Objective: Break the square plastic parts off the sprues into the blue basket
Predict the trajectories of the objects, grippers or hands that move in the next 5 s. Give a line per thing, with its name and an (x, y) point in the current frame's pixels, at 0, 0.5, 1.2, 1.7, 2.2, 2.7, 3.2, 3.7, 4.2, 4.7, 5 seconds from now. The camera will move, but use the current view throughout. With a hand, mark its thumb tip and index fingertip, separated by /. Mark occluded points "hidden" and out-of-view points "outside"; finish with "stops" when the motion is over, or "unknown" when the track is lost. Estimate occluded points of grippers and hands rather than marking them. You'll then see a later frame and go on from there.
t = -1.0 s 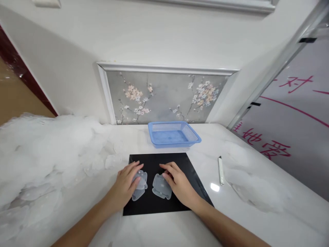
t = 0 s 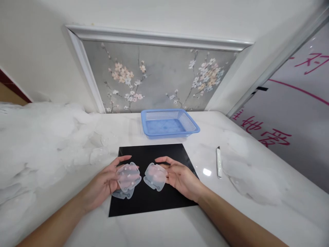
translucent square plastic part: (155, 176) (157, 181) (160, 180) (161, 174) (158, 172) (165, 171) (142, 184) (157, 179) (161, 179) (164, 183) (166, 206)
translucent square plastic part: (129, 176) (132, 181) (134, 189) (132, 183) (135, 183) (136, 187) (134, 193) (157, 180) (161, 180) (164, 184) (166, 207)
translucent square plastic part: (122, 191) (122, 191) (122, 191) (122, 191) (122, 191) (122, 192) (121, 192) (121, 193) (129, 190) (129, 191) (138, 197)
left hand: (124, 174)/(131, 158) (114, 193)/(133, 159) (121, 204)/(138, 166) (131, 175)/(139, 170) (119, 161)/(139, 166) (116, 162)/(141, 166) (118, 163)/(143, 166) (120, 205)/(129, 190) (128, 172)/(129, 179) (119, 163)/(136, 168) (126, 170)/(131, 162)
right hand: (166, 170)/(159, 162) (162, 172)/(157, 165) (161, 176)/(158, 167) (163, 181)/(152, 164) (165, 161)/(159, 169) (164, 164)/(160, 157) (149, 203)/(132, 188) (163, 162)/(158, 169) (162, 167)/(166, 175) (155, 185)/(150, 180) (148, 185)/(143, 183)

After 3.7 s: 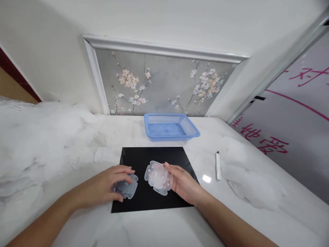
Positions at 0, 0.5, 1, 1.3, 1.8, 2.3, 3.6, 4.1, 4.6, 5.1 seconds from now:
translucent square plastic part: (159, 177) (163, 177) (166, 181) (168, 202) (176, 193) (174, 189) (181, 199) hidden hidden hidden
translucent square plastic part: (159, 178) (163, 178) (166, 182) (168, 203) (176, 194) (174, 191) hidden hidden hidden hidden
translucent square plastic part: (126, 186) (136, 182) (136, 182) (144, 189) (151, 183) (153, 183) hidden hidden hidden hidden
translucent square plastic part: hidden hidden hidden hidden hidden (131, 176) (153, 185) (169, 186) hidden hidden
left hand: (123, 200)/(132, 187) (132, 168)/(133, 176) (125, 160)/(140, 166) (130, 167)/(134, 161) (107, 157)/(108, 159) (126, 161)/(135, 163) (93, 156)/(97, 158) (134, 170)/(143, 174) (128, 163)/(143, 171) (130, 166)/(140, 165)
right hand: (165, 162)/(161, 168) (165, 165)/(167, 173) (157, 182)/(153, 177) (151, 181)/(146, 180) (158, 177)/(151, 171) (159, 171)/(155, 172) (157, 180)/(152, 174) (161, 168)/(160, 172) (156, 194)/(147, 177) (152, 187)/(147, 189)

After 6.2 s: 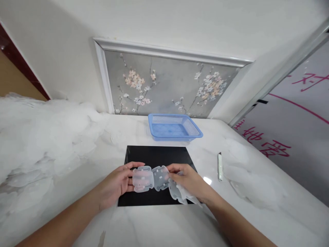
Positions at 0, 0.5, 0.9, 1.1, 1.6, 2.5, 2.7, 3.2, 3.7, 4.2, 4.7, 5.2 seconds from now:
translucent square plastic part: (143, 179) (146, 182) (147, 185) (152, 180) (157, 181) (168, 138) (167, 116) hidden hidden hidden hidden hidden
translucent square plastic part: hidden hidden hidden hidden hidden (140, 177) (139, 179) (139, 181) (155, 173) (153, 170) (161, 175) (172, 175)
translucent square plastic part: hidden hidden hidden hidden hidden (137, 175) (137, 178) (135, 183) (128, 165) (131, 167) (135, 171) (141, 179)
left hand: (139, 170)/(145, 165) (136, 160)/(148, 166) (136, 160)/(150, 168) (136, 161)/(143, 165) (82, 153)/(85, 154) (138, 173)/(143, 165) (136, 177)/(144, 164) (139, 177)/(139, 179) (125, 163)/(132, 155) (121, 175)/(134, 153) (130, 176)/(137, 154) (132, 158)/(143, 157)
right hand: (167, 175)/(162, 175) (161, 193)/(152, 169) (158, 191)/(150, 172) (158, 181)/(159, 193) (164, 179)/(165, 188) (174, 133)/(175, 141) (172, 108)/(171, 115) (147, 181)/(148, 175) (160, 167)/(162, 168) (160, 176)/(154, 172) (167, 157)/(159, 162) (158, 180)/(154, 165)

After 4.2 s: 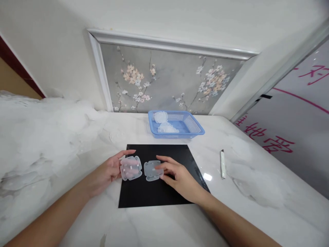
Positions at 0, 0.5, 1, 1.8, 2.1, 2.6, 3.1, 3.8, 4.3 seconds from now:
translucent square plastic part: (154, 170) (162, 176) (174, 175) (187, 185) (188, 186) hidden hidden hidden hidden
translucent square plastic part: (131, 167) (135, 172) (141, 180) (160, 177) (161, 177) (175, 179) hidden hidden hidden
translucent square plastic part: hidden hidden hidden hidden (134, 168) (141, 179) (148, 179) (158, 179) (174, 173)
translucent square plastic part: hidden hidden hidden hidden hidden hidden hidden (96, 152) (144, 179)
left hand: (121, 177)/(134, 152) (130, 177)/(137, 153) (131, 158)/(143, 157) (120, 138)/(117, 139) (134, 153)/(128, 164) (133, 154)/(146, 162) (133, 154)/(141, 155) (103, 151)/(101, 153) (137, 166)/(146, 166)
right hand: (161, 176)/(156, 172) (168, 156)/(160, 161) (159, 180)/(155, 164) (168, 171)/(158, 169) (168, 172)/(159, 169) (167, 158)/(166, 169) (153, 177)/(151, 182) (162, 174)/(158, 171) (163, 173)/(172, 173)

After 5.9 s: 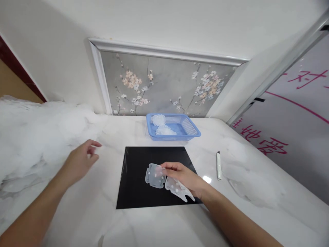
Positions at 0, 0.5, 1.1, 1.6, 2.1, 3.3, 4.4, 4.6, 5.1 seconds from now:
translucent square plastic part: hidden (141, 183) (142, 183) (154, 177) (156, 175) hidden hidden hidden hidden
translucent square plastic part: hidden hidden hidden hidden (85, 148) (150, 182) (158, 189) (158, 189) (161, 164)
left hand: (98, 154)/(100, 148) (137, 178)/(144, 170) (135, 178)/(143, 169) (85, 153)/(87, 149) (81, 151)/(85, 141) (134, 181)/(141, 170) (131, 165)/(128, 169) (127, 157)/(135, 158) (120, 151)/(138, 155)
right hand: (159, 171)/(158, 173) (161, 167)/(164, 163) (148, 188)/(144, 180) (159, 173)/(159, 174) (161, 173)/(156, 171) (160, 174)/(157, 177) (169, 190)/(159, 168) (167, 188)/(159, 169) (165, 155)/(168, 154)

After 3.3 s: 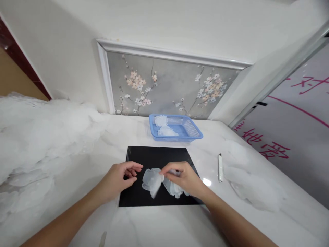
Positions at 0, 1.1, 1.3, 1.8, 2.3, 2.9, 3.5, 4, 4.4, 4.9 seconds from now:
translucent square plastic part: (153, 181) (160, 189) (160, 188) (164, 164) (163, 124) hidden hidden hidden hidden hidden
translucent square plastic part: hidden (135, 171) (133, 170) (135, 173) (134, 174) (161, 165) (161, 174) (163, 177) (162, 178) (178, 164)
translucent square plastic part: hidden hidden hidden hidden hidden hidden hidden (143, 175) (139, 168) (146, 176)
left hand: (137, 179)/(144, 169) (134, 164)/(131, 167) (131, 155)/(138, 157) (124, 150)/(141, 154) (121, 149)/(141, 153) (110, 141)/(108, 129) (112, 131)/(111, 132) (140, 174)/(140, 170) (140, 166)/(136, 170) (135, 157)/(148, 161)
right hand: (163, 173)/(159, 176) (171, 189)/(161, 168) (170, 187)/(161, 169) (168, 154)/(171, 154) (169, 123)/(169, 127) (162, 165)/(165, 169) (163, 174)/(162, 180) (166, 173)/(166, 166) (167, 176)/(164, 172) (178, 159)/(182, 158)

